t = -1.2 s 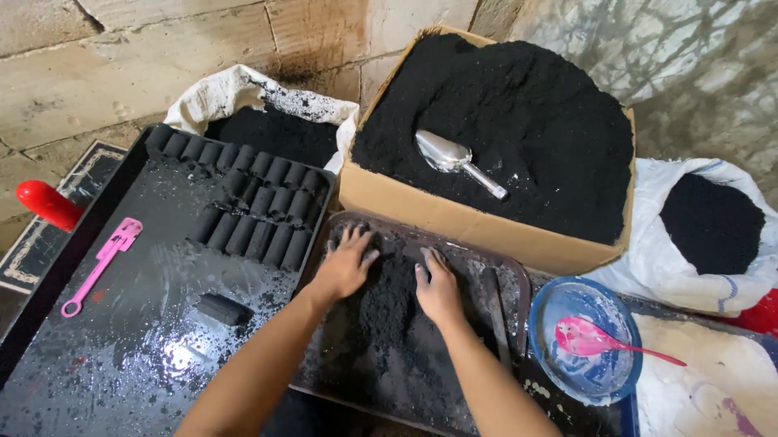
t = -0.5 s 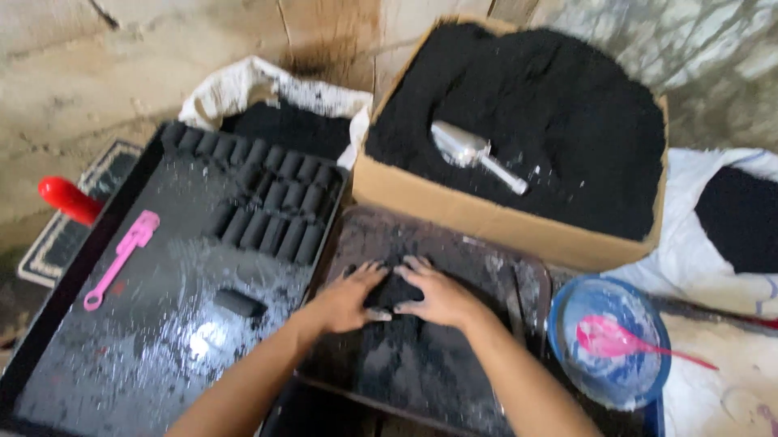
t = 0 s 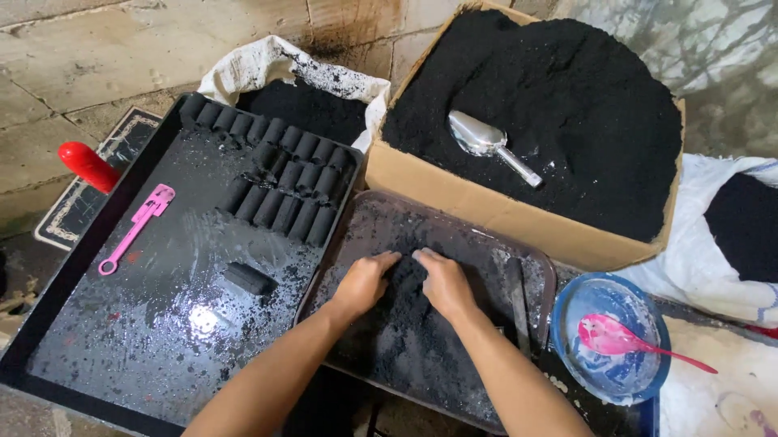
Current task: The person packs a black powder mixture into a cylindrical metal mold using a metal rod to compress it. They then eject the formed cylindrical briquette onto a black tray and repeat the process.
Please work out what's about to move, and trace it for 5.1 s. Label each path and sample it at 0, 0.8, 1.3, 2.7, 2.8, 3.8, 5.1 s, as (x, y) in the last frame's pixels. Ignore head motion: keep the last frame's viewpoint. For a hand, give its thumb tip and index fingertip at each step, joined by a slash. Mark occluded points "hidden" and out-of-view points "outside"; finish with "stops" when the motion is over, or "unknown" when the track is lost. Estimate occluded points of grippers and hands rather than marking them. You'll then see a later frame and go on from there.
left hand: (384, 280)/(400, 254) (346, 370)/(368, 279) (355, 375)/(375, 288) (351, 363)/(367, 285) (355, 366)/(364, 287) (383, 336)/(387, 276) (374, 355)/(385, 269)
right hand: (430, 275)/(415, 251) (377, 364)/(381, 305) (404, 376)/(406, 313) (422, 330)/(414, 319) (417, 332)/(412, 315) (422, 340)/(433, 302) (410, 354)/(429, 299)

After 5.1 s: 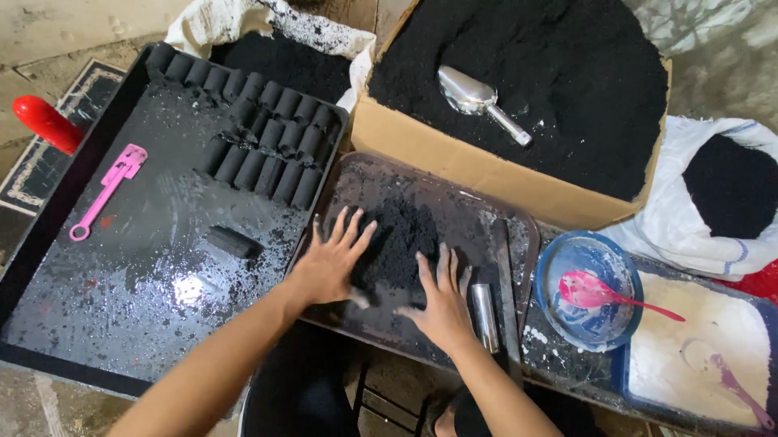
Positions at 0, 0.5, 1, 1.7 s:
left hand: (364, 311)/(375, 226) (361, 274)/(389, 214) (376, 281)/(395, 232) (375, 258)/(392, 219)
right hand: (400, 310)/(418, 256) (390, 287)/(416, 240) (411, 276)/(407, 243) (412, 255)/(406, 226)

